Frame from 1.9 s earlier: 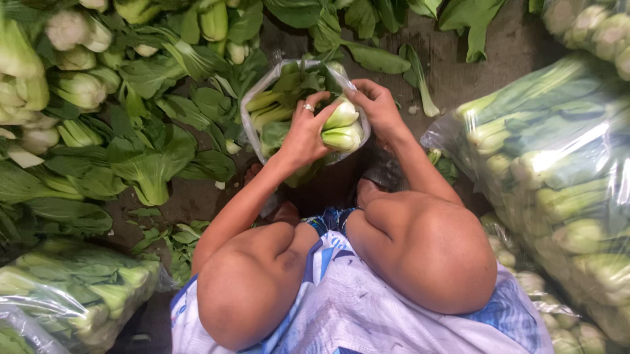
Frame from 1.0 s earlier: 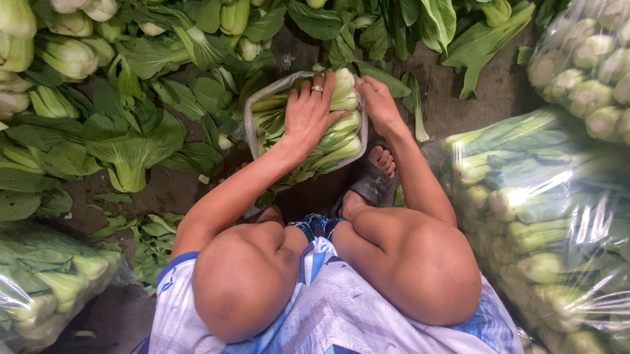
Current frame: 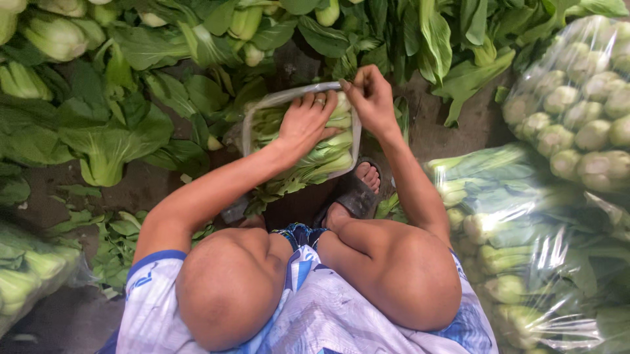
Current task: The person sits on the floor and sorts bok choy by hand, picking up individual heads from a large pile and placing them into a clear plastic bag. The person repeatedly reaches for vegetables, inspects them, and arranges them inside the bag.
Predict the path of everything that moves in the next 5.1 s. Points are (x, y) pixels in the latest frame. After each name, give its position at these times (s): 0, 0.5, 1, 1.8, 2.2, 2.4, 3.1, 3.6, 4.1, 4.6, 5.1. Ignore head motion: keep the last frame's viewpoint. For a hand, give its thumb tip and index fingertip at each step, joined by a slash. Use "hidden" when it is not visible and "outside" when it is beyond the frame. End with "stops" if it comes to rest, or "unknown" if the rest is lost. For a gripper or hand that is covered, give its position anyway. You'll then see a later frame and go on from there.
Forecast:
bunch of pale bok choy: (333, 113) (316, 108) (316, 108) (316, 108) (316, 108) (316, 108) (316, 108) (316, 108) hidden hidden hidden
bunch of three bok choy: hidden hidden hidden hidden (423, 17) (412, 9) (266, 146) (254, 146) (319, 190) (322, 143) (330, 128)
left hand: (337, 131)/(330, 91) (314, 88)/(315, 69) (278, 80)/(266, 67) (259, 160)/(249, 170) (259, 163)/(255, 157) (237, 156)/(228, 136) (267, 149)/(274, 135) (257, 145)/(263, 132) (326, 197)/(346, 155) (320, 167)/(313, 106) (329, 153)/(318, 95)
right hand: (345, 84)/(357, 85) (341, 95)/(347, 84) (341, 89)/(355, 84) (339, 153)/(347, 149) (410, 46)/(427, 43) (404, 19)/outside (390, 33)/(418, 40) (406, 48)/(440, 37) (371, 190)/(380, 142) (334, 179)/(375, 120) (320, 162)/(365, 87)

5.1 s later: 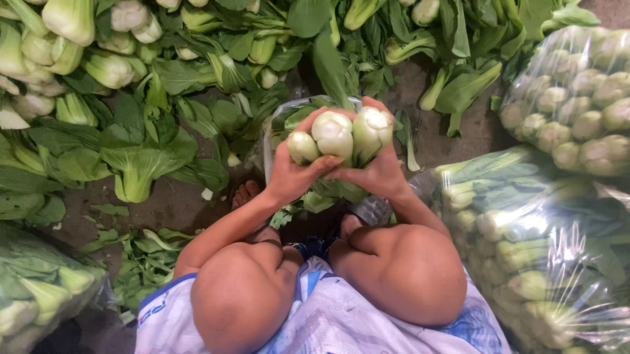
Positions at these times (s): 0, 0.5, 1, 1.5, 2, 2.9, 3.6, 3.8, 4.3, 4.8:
open clear plastic bag: (300, 133) (300, 133) (300, 133) (300, 133) (336, 143) (323, 152) (318, 151) (314, 155) (309, 156) (303, 158)
bunch of three bok choy: (338, 140) (341, 142) (342, 135) (432, 136) (307, 181) (301, 190) (300, 185) stops
bunch of small bok choy: (458, 90) (458, 90) (458, 90) (458, 90) (458, 90) (458, 90) (458, 90) (458, 90) (458, 90) (438, 95)
loose bok choy leaf: (331, 67) (331, 67) (331, 67) (331, 67) (331, 67) (331, 67) (331, 67) (331, 67) (394, 95) hidden
left hand: (338, 162)/(326, 113) (339, 168)/(337, 117) (336, 168)/(324, 110) (317, 148)/(321, 125) (300, 188)/(303, 182) (285, 194)/(286, 194) (275, 124)/(277, 120) (275, 131)/(275, 123) (257, 136)/(256, 129) (235, 135)/(240, 132)
right hand: (330, 173)/(367, 101) (370, 156)/(361, 108) (337, 187)/(386, 99) (444, 124)/(419, 113) (336, 213)/(316, 148) (320, 214)/(281, 167) (293, 198)/(283, 166) (315, 152)/(305, 146) (388, 134)/(394, 132) (401, 104)/(427, 93)

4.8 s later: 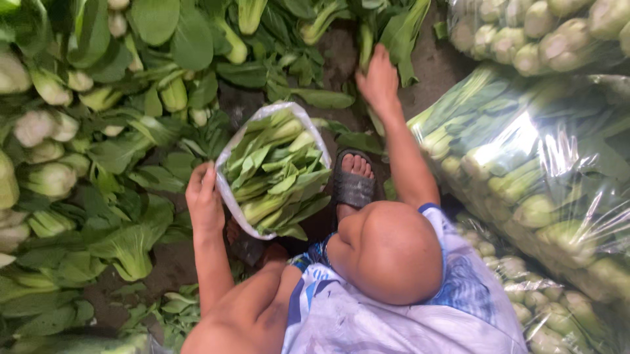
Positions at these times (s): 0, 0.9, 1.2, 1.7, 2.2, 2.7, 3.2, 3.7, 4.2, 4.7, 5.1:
open clear plastic bag: (274, 170) (271, 170) (273, 170) (268, 170) (268, 170) (268, 170) (268, 170) (303, 149) (296, 157) (288, 161) (280, 159)
bunch of small bok choy: (386, 39) (414, 18) (407, 32) (386, 39) (262, 172) (271, 166) (268, 159) (268, 141) (249, 165) (251, 156) (251, 156)
left hand: (209, 169)/(213, 165) (202, 180)/(206, 177) (205, 176)/(209, 173) (207, 178)/(211, 175) (324, 189)/(259, 117) (312, 181)/(268, 118) (287, 169)/(273, 104) (266, 123)/(267, 138) (246, 129)/(255, 136) (232, 145)/(233, 147) (223, 142)/(224, 146)
right hand: (356, 64)/(376, 41) (401, 2)/(411, 1) (390, 34)/outside (367, 47)/(389, 11) (297, 181)/(287, 134) (321, 131)/(323, 99) (315, 175)/(313, 90) (312, 151)/(295, 86) (285, 171)/(269, 126) (258, 179)/(247, 140) (251, 162)/(236, 143)

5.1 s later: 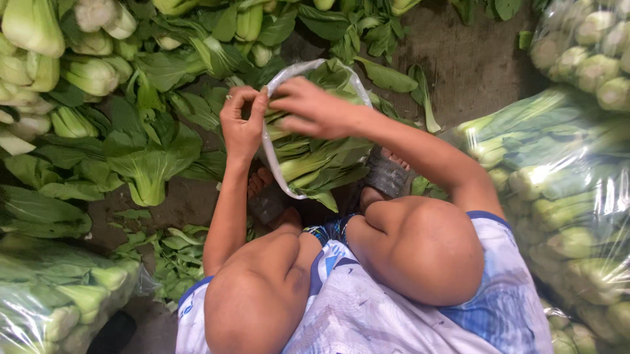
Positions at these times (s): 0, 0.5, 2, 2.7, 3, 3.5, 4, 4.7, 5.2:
open clear plastic bag: (317, 128) (309, 131) (303, 128) stops
bunch of three plump bok choy: hidden hidden hidden (369, 28) (337, 129) (296, 140) (299, 140) (361, 103) (345, 157)
left hand: (264, 94)/(263, 99) (325, 123)/(330, 99) (318, 169)/(334, 153) (330, 156)/(332, 128) (339, 153)/(340, 111) (305, 147)/(309, 127) (316, 156)/(310, 115) (366, 162)/(339, 62) (372, 176)/(353, 100)
right hand: (288, 122)/(277, 98) (336, 67)/(331, 61) (353, 145)/(355, 139) (364, 47)/(370, 10) (390, 44)/(393, 24) outside outside (370, 152)/(373, 41) (355, 201)/(342, 117)

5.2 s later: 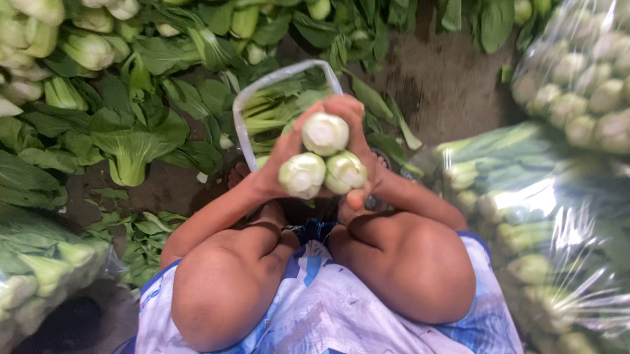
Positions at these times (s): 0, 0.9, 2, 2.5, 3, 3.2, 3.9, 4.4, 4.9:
open clear plastic bag: (285, 118) (290, 140) (295, 145) (299, 143) (303, 142) (305, 142) (311, 147) (309, 148) (311, 137)
bunch of three plump bok choy: (323, 159) (329, 134) (328, 133) (325, 138) (327, 136) (327, 135) (322, 138) stops
single bok choy head: hidden hidden hidden hidden (433, 12) (409, 16) (316, 95) (311, 90) (316, 95)
left hand: (349, 183)/(337, 105) (319, 162)/(315, 114) (335, 127)/(319, 98) (331, 125)/(324, 98) (322, 126)/(326, 107) (323, 129)/(327, 108) (330, 122)/(314, 77) (325, 108)/(302, 68) (327, 108)/(315, 81)
right hand: (328, 204)/(324, 120) (359, 131)/(360, 147) (351, 121)/(345, 112) (381, 64)/(380, 46) (430, 34)/outside (413, 48)/(430, 15) (344, 113)/(331, 80) (333, 94)/(329, 81) (333, 77)/(340, 71)

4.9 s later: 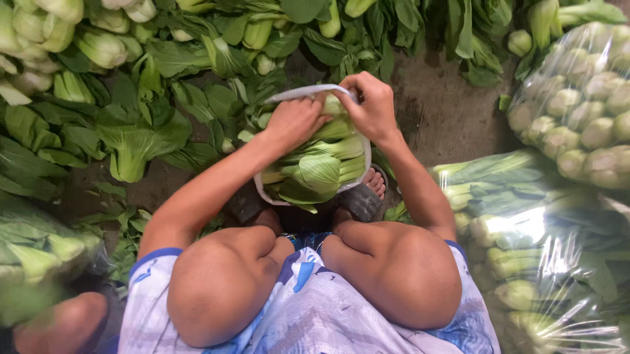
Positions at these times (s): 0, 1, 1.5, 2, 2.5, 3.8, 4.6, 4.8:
open clear plastic bag: (312, 148) (310, 128) (315, 131) (326, 130) (294, 130) (269, 128) stops
single bok choy head: (320, 108) (251, 92) stops
small bok choy head: hidden hidden hidden hidden hidden (380, 34) (347, 88) (357, 90)
large white bok choy head: hidden hidden hidden hidden hidden hidden (405, 65) (382, 72)
left hand: (330, 121)/(319, 94) (268, 109)/(256, 100) (269, 107)/(272, 103) (281, 140)/(269, 141) (266, 168)/(269, 168) (317, 101)/(313, 64) (377, 91)/(365, 58) (385, 91)/(373, 53)
right hand: (337, 92)/(345, 87) (336, 79)/(338, 62) (275, 164)/(271, 125) (381, 107)/(389, 84) (347, 96)/(346, 82) (389, 74)/(401, 34) (412, 82)/(407, 46) (397, 84)/(382, 52)

